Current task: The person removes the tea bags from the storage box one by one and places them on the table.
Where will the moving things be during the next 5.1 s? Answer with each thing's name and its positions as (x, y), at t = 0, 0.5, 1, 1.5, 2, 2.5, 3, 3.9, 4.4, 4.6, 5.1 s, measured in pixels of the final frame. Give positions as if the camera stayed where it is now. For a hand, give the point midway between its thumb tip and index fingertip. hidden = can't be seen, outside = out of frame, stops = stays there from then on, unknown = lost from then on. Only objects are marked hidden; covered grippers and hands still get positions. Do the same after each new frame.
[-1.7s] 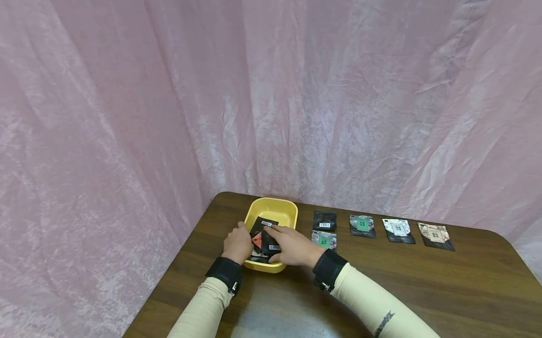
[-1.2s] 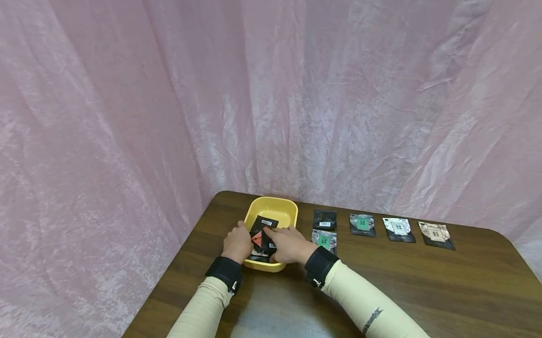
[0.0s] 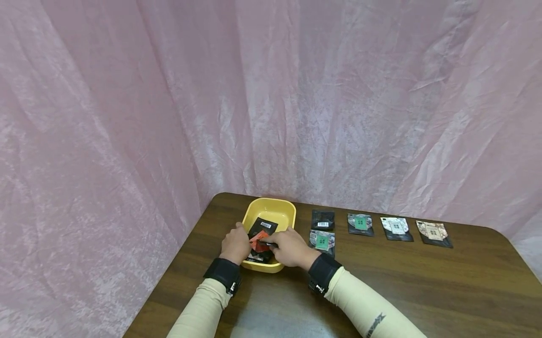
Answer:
black tea bag with barcode: (268, 244) (268, 243) (268, 242) (281, 224) (323, 226) (352, 250) (356, 259) (358, 250) stops
right hand: (263, 244) (263, 243) (265, 243) (280, 224) (322, 227) (355, 249) (359, 259) (349, 253) stops

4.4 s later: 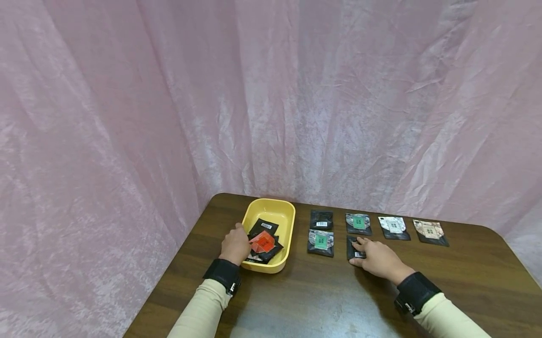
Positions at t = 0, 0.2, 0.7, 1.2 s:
right hand: (348, 252) (348, 251) (347, 251) (317, 235)

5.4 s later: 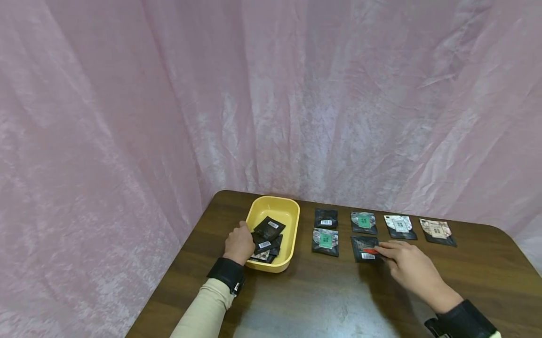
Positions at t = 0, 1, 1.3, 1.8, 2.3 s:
red tea bag: (373, 251) (406, 254) stops
right hand: (377, 252) (395, 262) stops

